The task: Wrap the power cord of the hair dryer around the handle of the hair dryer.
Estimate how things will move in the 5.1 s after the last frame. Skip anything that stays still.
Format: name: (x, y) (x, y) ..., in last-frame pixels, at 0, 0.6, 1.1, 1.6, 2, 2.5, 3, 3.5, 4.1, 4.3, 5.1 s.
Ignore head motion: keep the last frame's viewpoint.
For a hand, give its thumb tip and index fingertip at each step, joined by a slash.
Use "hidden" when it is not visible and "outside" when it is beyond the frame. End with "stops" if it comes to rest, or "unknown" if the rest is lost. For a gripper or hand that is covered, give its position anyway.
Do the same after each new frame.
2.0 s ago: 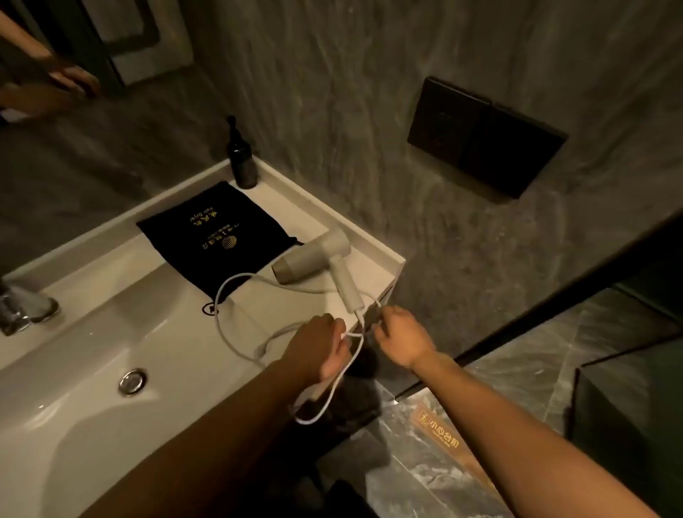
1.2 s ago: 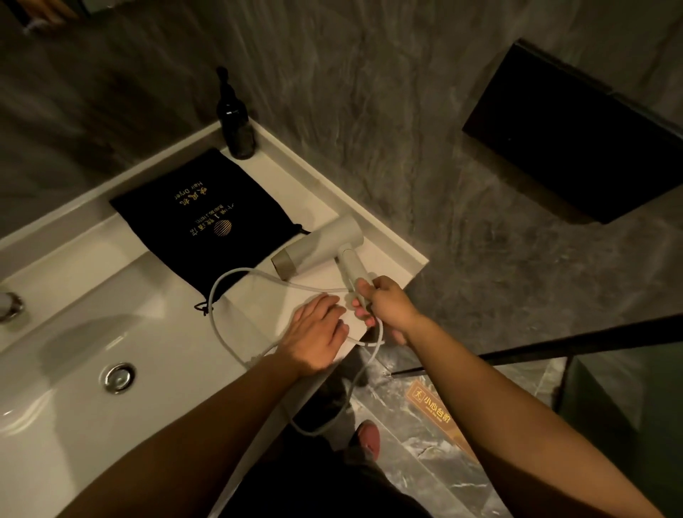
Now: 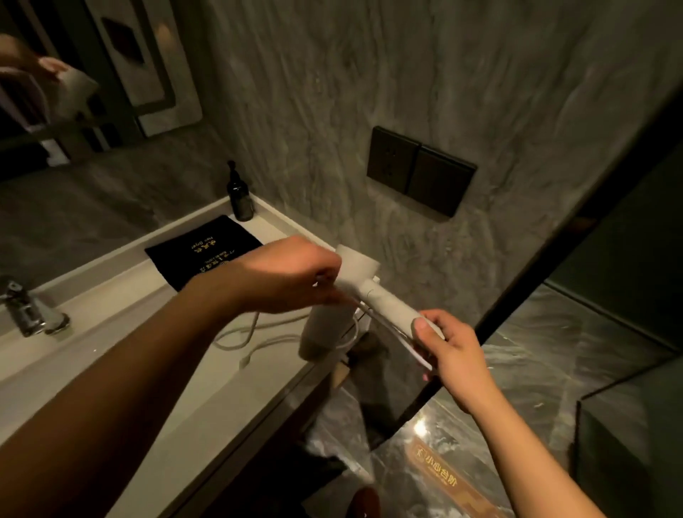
white hair dryer with cord: (357, 294) (383, 322) (456, 347) (394, 391) (507, 308) (388, 425) (472, 321) (462, 397) (388, 402) (449, 329) (380, 421)
left hand: (348, 296)/(321, 291) (374, 357)/(367, 369) (448, 426)/(417, 422) (477, 362)/(426, 343) (457, 440)/(434, 456) (480, 420)/(438, 349) (437, 408)/(437, 423) (490, 434)/(448, 428) (440, 414)/(389, 397) (432, 411)/(397, 450) (468, 382)/(416, 345)
right hand: (415, 322)/(408, 326) (448, 472)/(421, 418) (505, 433)/(497, 435) outside/(499, 476) (612, 439)/(585, 422) (491, 513)/(483, 505) outside/(579, 476) (533, 483)/(531, 471) outside/(515, 504) outside/(552, 448) (534, 510)/(496, 487)

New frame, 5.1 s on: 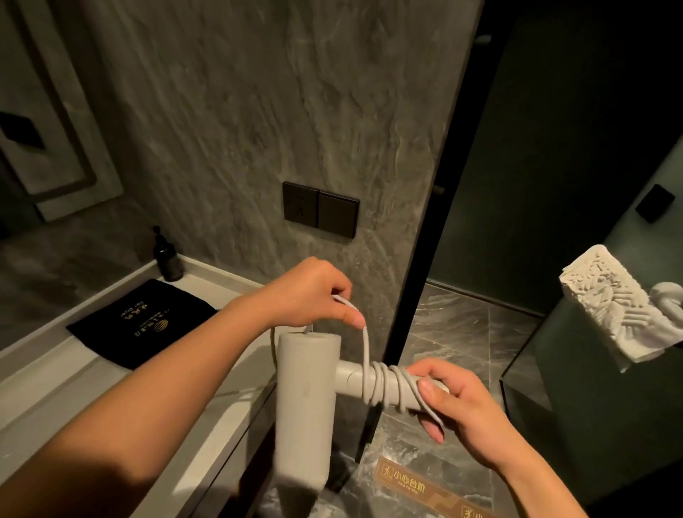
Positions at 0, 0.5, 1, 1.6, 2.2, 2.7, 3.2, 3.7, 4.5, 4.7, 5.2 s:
white hair dryer with cord: (329, 389) (385, 277) (352, 349) (374, 267) (362, 344) (325, 385) (388, 273) (323, 369) (377, 296) (383, 346) (328, 393)
left hand: (370, 321)/(337, 312) (369, 342)/(361, 368) (371, 290)/(351, 286) (347, 311)/(343, 327) (387, 311)/(370, 304) (386, 325)/(344, 314) (390, 340)/(382, 368) (392, 322)/(364, 292) (393, 353)/(384, 359) (389, 339)/(374, 330) (386, 349)/(397, 351)
right hand: (418, 379)/(402, 385) (450, 325)/(431, 325) (403, 343)/(402, 344) (456, 302)/(435, 304) (405, 340)/(407, 347) (415, 361)/(400, 366) (439, 311)/(430, 315) (386, 361)/(383, 366) (417, 328)/(414, 331) (394, 348)/(394, 349) (412, 375)/(391, 383)

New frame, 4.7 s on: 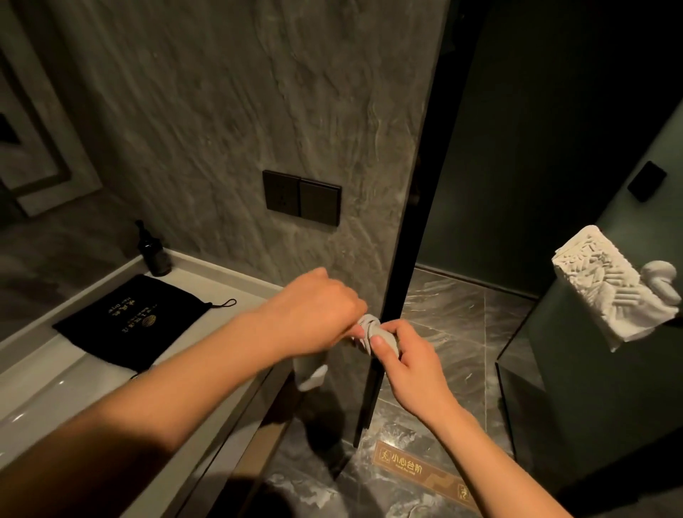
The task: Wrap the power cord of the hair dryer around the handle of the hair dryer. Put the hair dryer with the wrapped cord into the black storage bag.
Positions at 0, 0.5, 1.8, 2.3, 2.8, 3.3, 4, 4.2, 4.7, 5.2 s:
white hair dryer with cord: (363, 335) (303, 385) (264, 327) (271, 312) (281, 318) (288, 327) (268, 350) (268, 356) (255, 374) (260, 371)
black drawstring storage bag: (133, 319) (133, 319) (133, 319) (133, 319) (133, 315) (192, 328) (207, 321) (218, 320) (218, 328) (224, 336)
left hand: (367, 328)/(352, 320) (363, 339)/(375, 340) (276, 331)/(287, 339) (175, 326)/(165, 329) (175, 338)/(171, 341) (233, 332)/(230, 333) (251, 332)/(248, 328) (248, 340)/(248, 338) (227, 369)/(225, 359) (221, 400)/(201, 401)
right hand: (375, 336)/(375, 338) (389, 364)/(370, 372) (279, 364)/(283, 352) (271, 342)/(268, 340) (281, 345)/(283, 344) (290, 349)/(295, 349) (265, 356)/(268, 360) (260, 353)/(263, 354) (248, 358)/(248, 356) (279, 355)/(279, 331)

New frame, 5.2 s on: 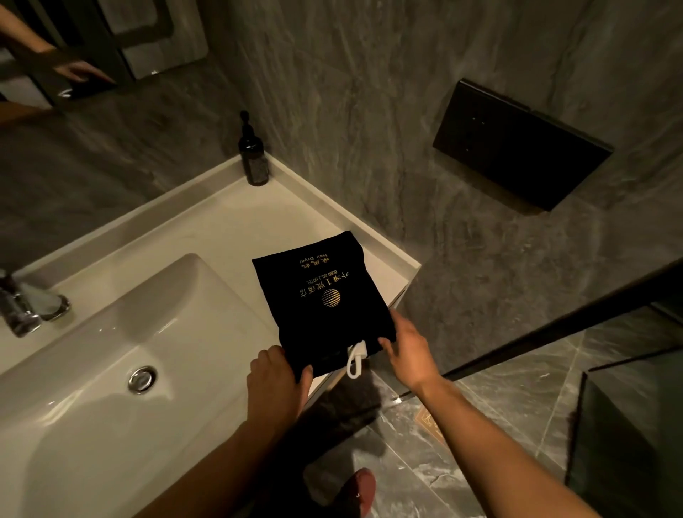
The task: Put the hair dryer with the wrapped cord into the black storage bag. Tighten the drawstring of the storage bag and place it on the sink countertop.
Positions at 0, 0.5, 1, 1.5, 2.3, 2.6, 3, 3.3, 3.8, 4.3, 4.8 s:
white hair dryer with cord: (356, 355) (356, 355) (350, 292) hidden hidden hidden hidden hidden hidden hidden hidden
black drawstring storage bag: (323, 299) (325, 300) (349, 301) (348, 279) (345, 312) (343, 335) (339, 341) (339, 341) (329, 353) (234, 442) outside
left hand: (308, 374)/(285, 366) (284, 354)/(287, 359) (271, 272)/(281, 281) (250, 221)/(242, 251) (307, 292)/(297, 288) (326, 356)/(303, 345) (310, 325)/(310, 332) (330, 340)/(319, 322) (313, 360)/(306, 337) (218, 476)/(202, 452) outside
right hand: (381, 342)/(386, 310) (394, 331)/(400, 348) (426, 282)/(427, 304) (481, 240)/(479, 260) (459, 254)/(464, 270) (408, 309)/(414, 325) (375, 330)/(372, 333) (352, 339)/(359, 331) (339, 352)/(346, 337) (249, 430)/(247, 398) outside

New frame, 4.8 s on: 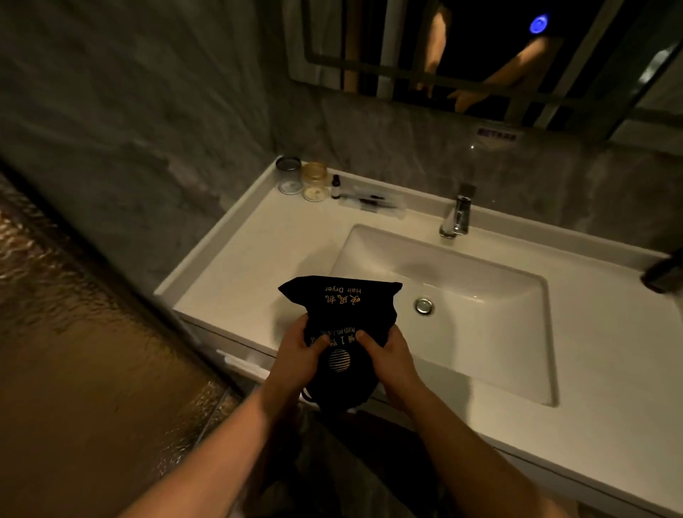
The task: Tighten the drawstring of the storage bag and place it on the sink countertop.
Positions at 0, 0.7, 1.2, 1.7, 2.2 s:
black drawstring storage bag: (341, 335) (261, 255) (266, 242) (263, 234) (263, 234)
left hand: (325, 338)/(329, 315) (244, 254)/(252, 238) (247, 239)/(254, 227) (255, 251)/(248, 229) (254, 254)/(245, 232)
right hand: (359, 333)/(367, 317) (271, 254)/(275, 249) (265, 237)/(277, 242) (262, 243)/(284, 217) (263, 244)/(284, 218)

